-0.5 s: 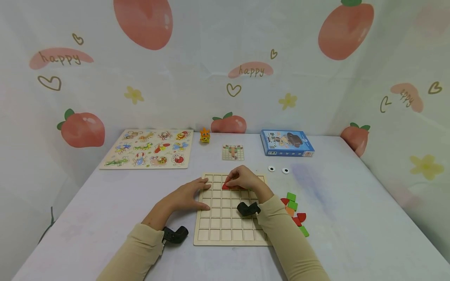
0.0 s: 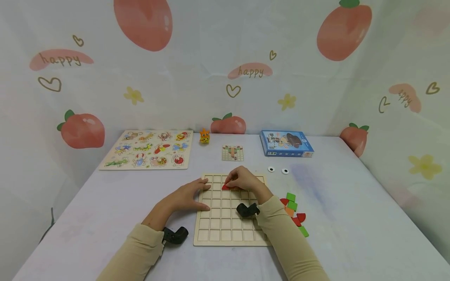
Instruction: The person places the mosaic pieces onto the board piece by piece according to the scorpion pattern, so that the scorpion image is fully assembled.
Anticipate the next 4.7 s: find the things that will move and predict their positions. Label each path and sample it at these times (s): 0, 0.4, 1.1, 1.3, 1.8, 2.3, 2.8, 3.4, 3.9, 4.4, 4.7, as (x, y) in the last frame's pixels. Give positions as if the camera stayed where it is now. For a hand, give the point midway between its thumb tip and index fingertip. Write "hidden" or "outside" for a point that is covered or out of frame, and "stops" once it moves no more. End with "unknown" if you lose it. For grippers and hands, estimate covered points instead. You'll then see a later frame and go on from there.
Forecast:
green square tile: (290, 197) (290, 197) (290, 197) (290, 197) (290, 197) (290, 197) (291, 197) (289, 197) (289, 198) (277, 181) (262, 181)
right hand: (223, 186) (223, 186) (239, 185) (249, 185) (271, 188) (289, 193) (292, 199) (290, 200) (289, 198) (277, 181) (262, 180)

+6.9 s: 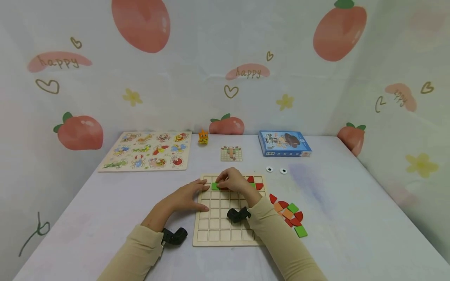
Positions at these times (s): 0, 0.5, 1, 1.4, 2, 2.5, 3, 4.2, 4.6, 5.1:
red quarter-circle tile: (273, 198) (273, 198) (273, 198) (273, 198) (273, 198) (273, 198) (271, 188) (223, 174) (216, 177) (215, 179)
right hand: (213, 185) (229, 175) (252, 182) (266, 191) (270, 198) (271, 200) (268, 192) (219, 173) (213, 175) (211, 179)

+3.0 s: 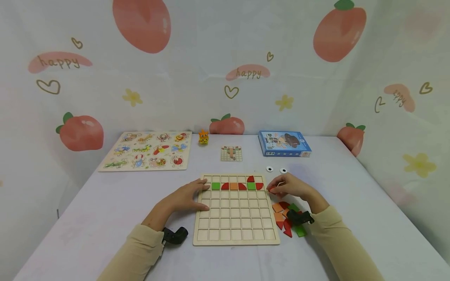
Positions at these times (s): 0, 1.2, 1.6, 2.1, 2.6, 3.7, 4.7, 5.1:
red quarter-circle tile: (271, 188) (223, 174) (217, 177) stops
right hand: (268, 191) (220, 173) (213, 175) (212, 179) (212, 177) (247, 178) (279, 201) (280, 206)

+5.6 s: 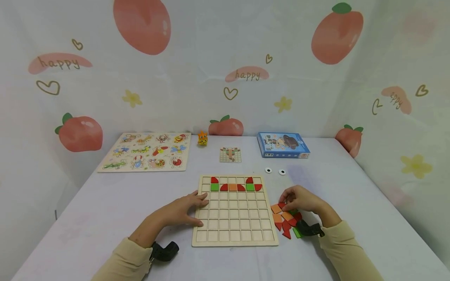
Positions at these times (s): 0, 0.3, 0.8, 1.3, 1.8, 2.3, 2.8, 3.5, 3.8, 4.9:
red quarter-circle tile: (282, 205) (282, 205) (279, 193) (262, 188) (235, 187) (212, 180) (205, 184) stops
right hand: (279, 208) (279, 208) (276, 196) (260, 188) (232, 186) (210, 181) (202, 184) (205, 187) (207, 184) (264, 186)

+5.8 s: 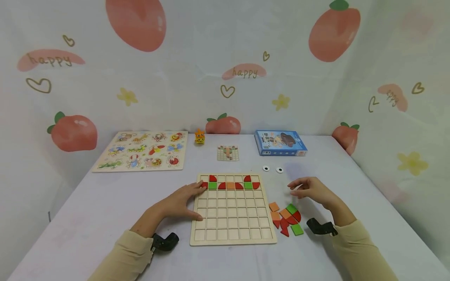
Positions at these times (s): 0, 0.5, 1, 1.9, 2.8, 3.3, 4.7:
round white eye tile: (280, 170) (280, 170) (280, 170) (257, 170) (238, 178) stops
right hand: (288, 191) (279, 170) (278, 172) (256, 169) (234, 176) (234, 178) (264, 166)

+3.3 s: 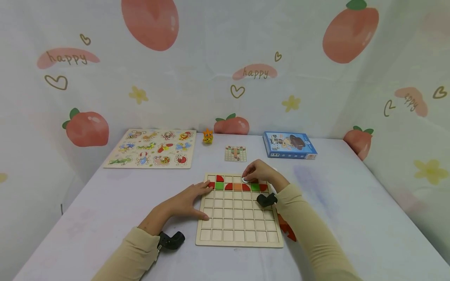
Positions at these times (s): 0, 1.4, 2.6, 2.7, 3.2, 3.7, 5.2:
round white eye tile: hidden (273, 170) (247, 171) (243, 171) (233, 175) (229, 177) (228, 179)
right hand: (241, 179) (272, 168) (244, 168) (241, 169) (230, 172) (225, 177) (259, 177)

